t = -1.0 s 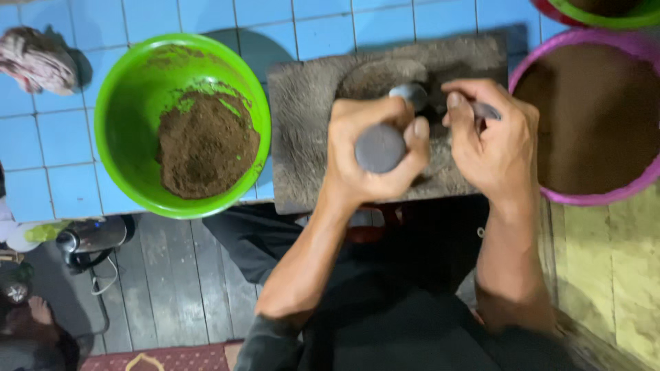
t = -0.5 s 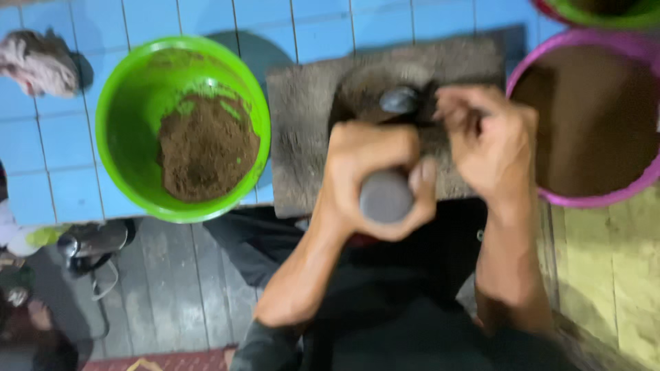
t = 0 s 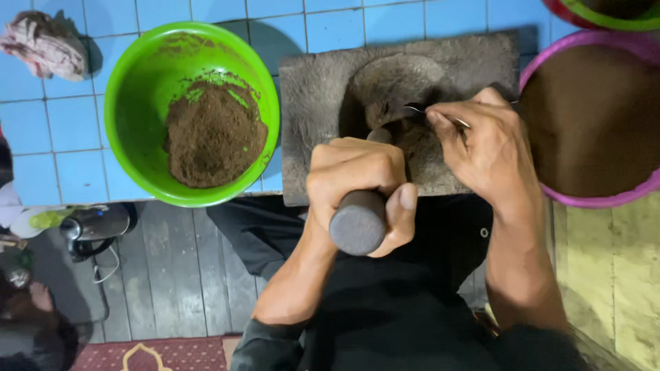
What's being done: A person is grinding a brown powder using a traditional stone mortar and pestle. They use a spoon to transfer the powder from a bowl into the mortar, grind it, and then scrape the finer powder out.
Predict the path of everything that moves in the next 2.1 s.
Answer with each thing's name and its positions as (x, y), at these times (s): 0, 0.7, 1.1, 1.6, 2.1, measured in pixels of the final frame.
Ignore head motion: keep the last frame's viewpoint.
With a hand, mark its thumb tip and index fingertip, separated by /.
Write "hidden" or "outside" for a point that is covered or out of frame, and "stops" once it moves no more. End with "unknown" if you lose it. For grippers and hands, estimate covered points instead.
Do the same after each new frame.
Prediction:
dark gray pestle: (365, 196) (395, 179) (370, 205) (314, 242) (309, 239)
metal spoon: (426, 112) (445, 97) (416, 122) (414, 150) (441, 104)
left hand: (419, 181)/(378, 201) (442, 162)/(401, 183) (417, 191)/(379, 210) (367, 235)/(340, 243) (352, 232)/(331, 242)
right hand: (431, 121)/(430, 117) (447, 105)/(440, 99) (416, 142)/(408, 119) (432, 156)/(424, 146) (451, 104)/(441, 100)

